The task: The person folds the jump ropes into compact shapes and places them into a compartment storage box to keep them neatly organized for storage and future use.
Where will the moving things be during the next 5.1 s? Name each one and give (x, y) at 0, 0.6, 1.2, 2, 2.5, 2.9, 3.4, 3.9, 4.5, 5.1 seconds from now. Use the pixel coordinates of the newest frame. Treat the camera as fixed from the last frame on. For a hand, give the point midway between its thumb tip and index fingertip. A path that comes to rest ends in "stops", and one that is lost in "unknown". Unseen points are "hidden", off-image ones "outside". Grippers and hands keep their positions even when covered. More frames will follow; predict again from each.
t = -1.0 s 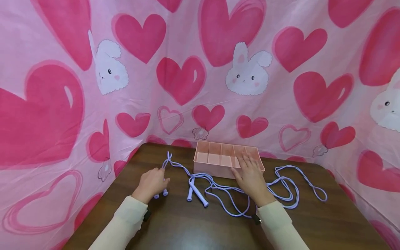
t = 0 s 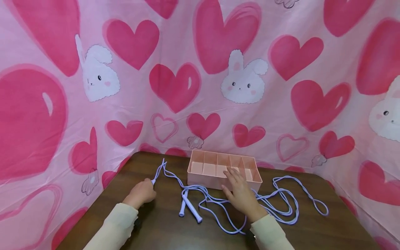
lavender jump rope: (154, 181) (183, 165) (201, 166) (210, 174) (207, 171) (208, 170) (194, 151) (202, 160) (210, 170) (208, 179)
left hand: (149, 191) (176, 171) (196, 171) (207, 185) (207, 179) (209, 177) (197, 156) (202, 167) (213, 178) (211, 186)
right hand: (223, 180) (220, 171) (207, 164) (240, 177) (238, 172) (233, 170) (228, 170) (219, 180) (211, 182) (209, 176)

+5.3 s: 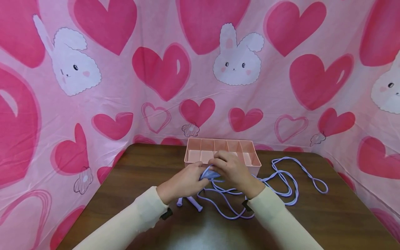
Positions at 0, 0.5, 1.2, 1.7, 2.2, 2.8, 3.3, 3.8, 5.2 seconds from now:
lavender jump rope: (210, 174) (215, 176) (208, 164) (205, 163) (205, 174) (210, 181) (207, 179) (206, 181) (206, 186)
left hand: (209, 181) (209, 183) (205, 172) (200, 166) (202, 179) (210, 188) (206, 184) (199, 189) (204, 192)
right hand: (208, 168) (216, 168) (210, 178) (212, 188) (211, 175) (208, 178) (207, 184) (213, 188) (212, 184)

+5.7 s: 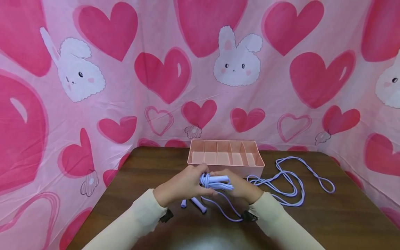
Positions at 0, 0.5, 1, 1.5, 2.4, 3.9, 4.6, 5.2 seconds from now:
lavender jump rope: (211, 182) (209, 172) (204, 176) (207, 186) (209, 176) (197, 153) (200, 164) (209, 180)
left hand: (213, 187) (210, 179) (202, 186) (204, 197) (208, 184) (190, 160) (194, 171) (202, 189)
right hand: (208, 187) (203, 185) (214, 192) (209, 186) (210, 168) (211, 181) (214, 174) (218, 166)

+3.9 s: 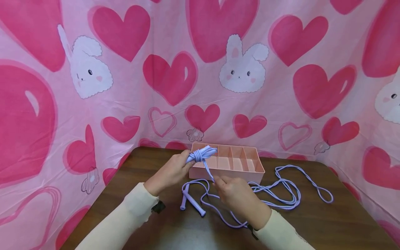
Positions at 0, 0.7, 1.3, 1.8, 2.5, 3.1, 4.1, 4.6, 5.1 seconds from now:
lavender jump rope: (201, 155) (203, 166) (212, 183) (217, 185) (209, 165) (199, 156) (208, 177) (215, 186) (220, 190)
left hand: (193, 162) (197, 173) (204, 191) (208, 192) (203, 172) (190, 163) (202, 180) (208, 191) (214, 193)
right hand: (214, 184) (217, 177) (222, 169) (221, 166) (215, 172) (212, 188) (222, 174) (224, 168) (227, 169)

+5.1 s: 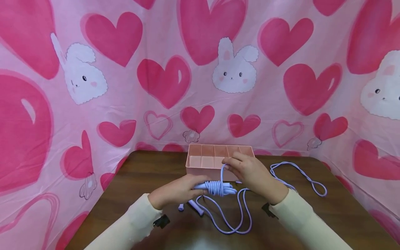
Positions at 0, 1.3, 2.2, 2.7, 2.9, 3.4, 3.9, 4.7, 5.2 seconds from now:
lavender jump rope: (216, 188) (203, 166) (207, 162) (210, 172) (213, 172) (220, 170) stops
left hand: (211, 192) (197, 171) (201, 168) (204, 176) (207, 178) (214, 175) stops
right hand: (223, 168) (211, 178) (217, 178) (220, 172) (222, 172) (229, 166) (227, 164) (212, 176) (209, 182)

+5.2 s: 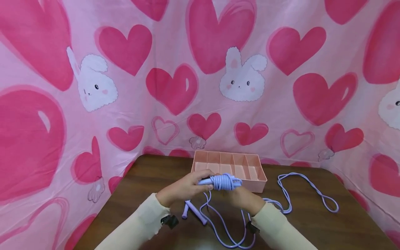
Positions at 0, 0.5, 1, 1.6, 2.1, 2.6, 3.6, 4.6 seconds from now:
lavender jump rope: (223, 182) (219, 172) (212, 168) (213, 177) (218, 188) (220, 195) (219, 179) (215, 169)
left hand: (215, 187) (211, 177) (202, 173) (208, 179) (210, 186) (209, 194) (207, 179) (205, 169)
right hand: (212, 192) (211, 197) (211, 205) (216, 193) (218, 179) (216, 181) (215, 187) (211, 185)

